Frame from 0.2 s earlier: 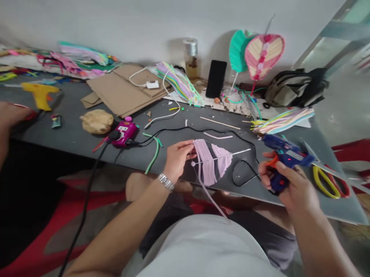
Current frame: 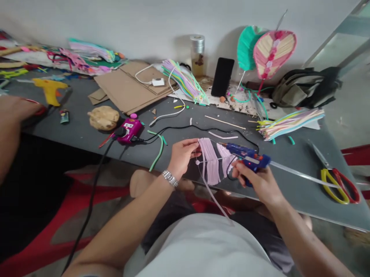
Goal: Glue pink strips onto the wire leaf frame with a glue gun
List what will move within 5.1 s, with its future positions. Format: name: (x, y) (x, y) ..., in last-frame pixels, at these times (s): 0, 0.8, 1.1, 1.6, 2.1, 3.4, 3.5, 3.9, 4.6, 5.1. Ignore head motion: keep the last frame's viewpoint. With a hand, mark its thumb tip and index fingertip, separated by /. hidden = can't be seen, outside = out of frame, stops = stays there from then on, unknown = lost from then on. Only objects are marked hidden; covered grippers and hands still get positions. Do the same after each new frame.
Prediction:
blue glue gun: (250, 159) (215, 158) (216, 157) (215, 156) (216, 156) (216, 156) (216, 156) (225, 151) (288, 162) (285, 161)
long pink strip: (210, 191) (210, 187) (210, 187) (210, 189) (210, 189) (209, 187) (210, 187) (210, 188) (207, 183) (206, 184)
right hand: (237, 163)/(236, 168) (216, 162)/(217, 161) (218, 160)/(219, 162) (216, 160)/(220, 161) (217, 160)/(220, 162) (217, 160)/(220, 161) (217, 160)/(220, 161) (217, 156)/(224, 159) (284, 167)/(288, 171) (212, 136)/(206, 138)

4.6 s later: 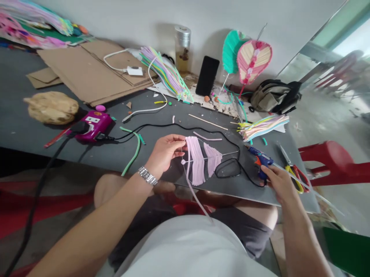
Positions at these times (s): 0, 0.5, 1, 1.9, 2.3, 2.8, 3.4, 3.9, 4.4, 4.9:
wire leaf frame with pink strips: (201, 159) (201, 159) (201, 160) (201, 161) (200, 162) (199, 162) (205, 164) (208, 164) (212, 166) (212, 165)
left hand: (188, 143)/(185, 141) (187, 142)/(186, 139) (188, 142)/(186, 139) (188, 142)/(185, 138) (190, 141)/(186, 138) (191, 140)/(186, 138) (194, 141)/(189, 138) (197, 142)/(197, 143) (197, 144)/(198, 148) (198, 143)/(199, 147)
right hand: (259, 166)/(262, 169) (196, 136)/(189, 138) (193, 136)/(187, 140) (195, 140)/(189, 142) (198, 141)/(191, 143) (199, 143)/(190, 144) (200, 137)/(194, 139) (204, 139)/(202, 143) (207, 141)/(204, 144) (206, 145)/(207, 147)

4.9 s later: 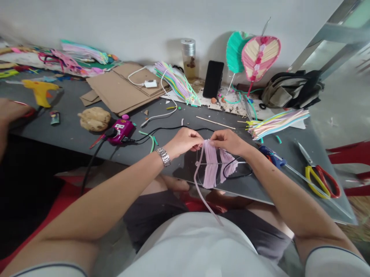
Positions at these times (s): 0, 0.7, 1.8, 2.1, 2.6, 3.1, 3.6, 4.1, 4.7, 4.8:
wire leaf frame with pink strips: (217, 163) (217, 164) (221, 160) (219, 158) (221, 152) (230, 129) (218, 153) (212, 153) (202, 132) (203, 133)
short pink strip: hidden hidden hidden hidden hidden (205, 156) (200, 190) (197, 185) hidden hidden
long pink strip: (196, 183) (195, 184) (201, 180) (204, 179) (228, 176) (236, 121) (224, 137) (217, 139) (226, 121) (227, 122)
left hand: (202, 142)/(203, 146) (198, 145)/(199, 149) (208, 160)/(206, 159) (209, 156)/(204, 156) (214, 147)/(200, 124) (223, 124)/(209, 122) (218, 135)/(210, 137) (211, 134)/(210, 136) (196, 117)/(195, 119) (195, 117)/(195, 120)
right hand: (210, 144)/(212, 146) (208, 145)/(211, 147) (212, 140)/(214, 141) (210, 136)/(212, 137) (200, 128)/(205, 125) (252, 98)/(248, 106) (228, 136)/(223, 140) (222, 141)/(219, 145) (191, 181)/(195, 186) (190, 183)/(195, 187)

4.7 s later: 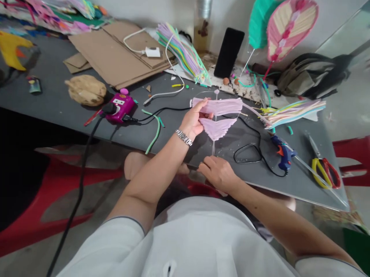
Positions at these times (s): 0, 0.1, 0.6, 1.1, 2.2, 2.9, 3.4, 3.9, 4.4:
wire leaf frame with pink strips: (217, 116) (218, 118) (219, 117) (211, 119) (217, 124) (213, 119) (212, 120) (222, 149) (227, 169)
short pink strip: hidden hidden hidden hidden (230, 192) (220, 102) (226, 101) (232, 99) (238, 97)
long pink strip: (246, 106) (246, 107) (246, 104) (228, 111) (242, 114) (225, 105) (224, 106) (234, 127) (236, 153)
left hand: (211, 99)/(209, 101) (210, 99)/(208, 102) (207, 97)/(209, 98) (207, 105)/(205, 104) (223, 187)/(212, 197) (196, 110)/(188, 108) (200, 106)/(195, 108) (199, 123)/(198, 127) (222, 145)/(224, 148)
right hand: (201, 168)/(205, 172) (200, 169)/(205, 173) (197, 169)/(209, 175) (199, 164)/(210, 168) (217, 163)/(216, 168) (234, 106)/(230, 104) (227, 111)/(226, 111) (238, 126)/(236, 130) (246, 156)/(233, 156)

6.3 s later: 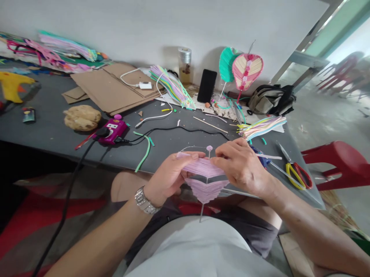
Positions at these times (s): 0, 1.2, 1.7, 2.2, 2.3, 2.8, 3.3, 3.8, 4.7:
wire leaf frame with pink strips: (206, 177) (204, 170) (204, 173) (203, 172) (204, 173) (205, 173) (204, 171) (207, 151) (194, 156)
long pink strip: (213, 159) (225, 153) (217, 158) (219, 159) (219, 159) (224, 157) (224, 157) (231, 135) (199, 174)
left hand: (202, 155)/(205, 156) (199, 157)/(197, 154) (200, 158)/(199, 155) (200, 159)/(199, 156) (201, 159)/(199, 156) (200, 157)/(199, 156) (201, 157)/(199, 155) (200, 134)/(198, 127) (184, 166)/(188, 165)
right hand: (220, 159)/(215, 167) (228, 150)/(231, 156) (225, 157)/(217, 161) (231, 157)/(220, 162) (230, 158)/(221, 163) (241, 157)/(225, 158) (237, 157)/(227, 163) (234, 135)/(234, 143) (204, 178)/(200, 179)

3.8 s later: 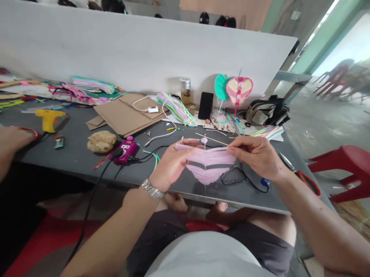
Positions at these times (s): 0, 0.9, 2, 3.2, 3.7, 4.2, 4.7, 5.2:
wire leaf frame with pink strips: (206, 163) (197, 169) (197, 166) (198, 167) (197, 166) (197, 163) stops
blue glue gun: (265, 182) (265, 182) (265, 182) (274, 151) (228, 171) (215, 181) (212, 181) (210, 183)
long pink strip: (225, 148) (202, 187) (199, 177) (213, 198) (212, 199) (208, 200) stops
left hand: (199, 149)/(198, 143) (188, 180)/(192, 178) (189, 179)/(193, 175) (188, 179)/(191, 177) (188, 179)/(191, 178) (190, 174)/(191, 179) stops
right hand: (227, 148)/(229, 155) (208, 190)/(204, 192) (198, 184)/(196, 182) (273, 157)/(273, 160) (220, 180)/(223, 181) (213, 188)/(217, 188) stops

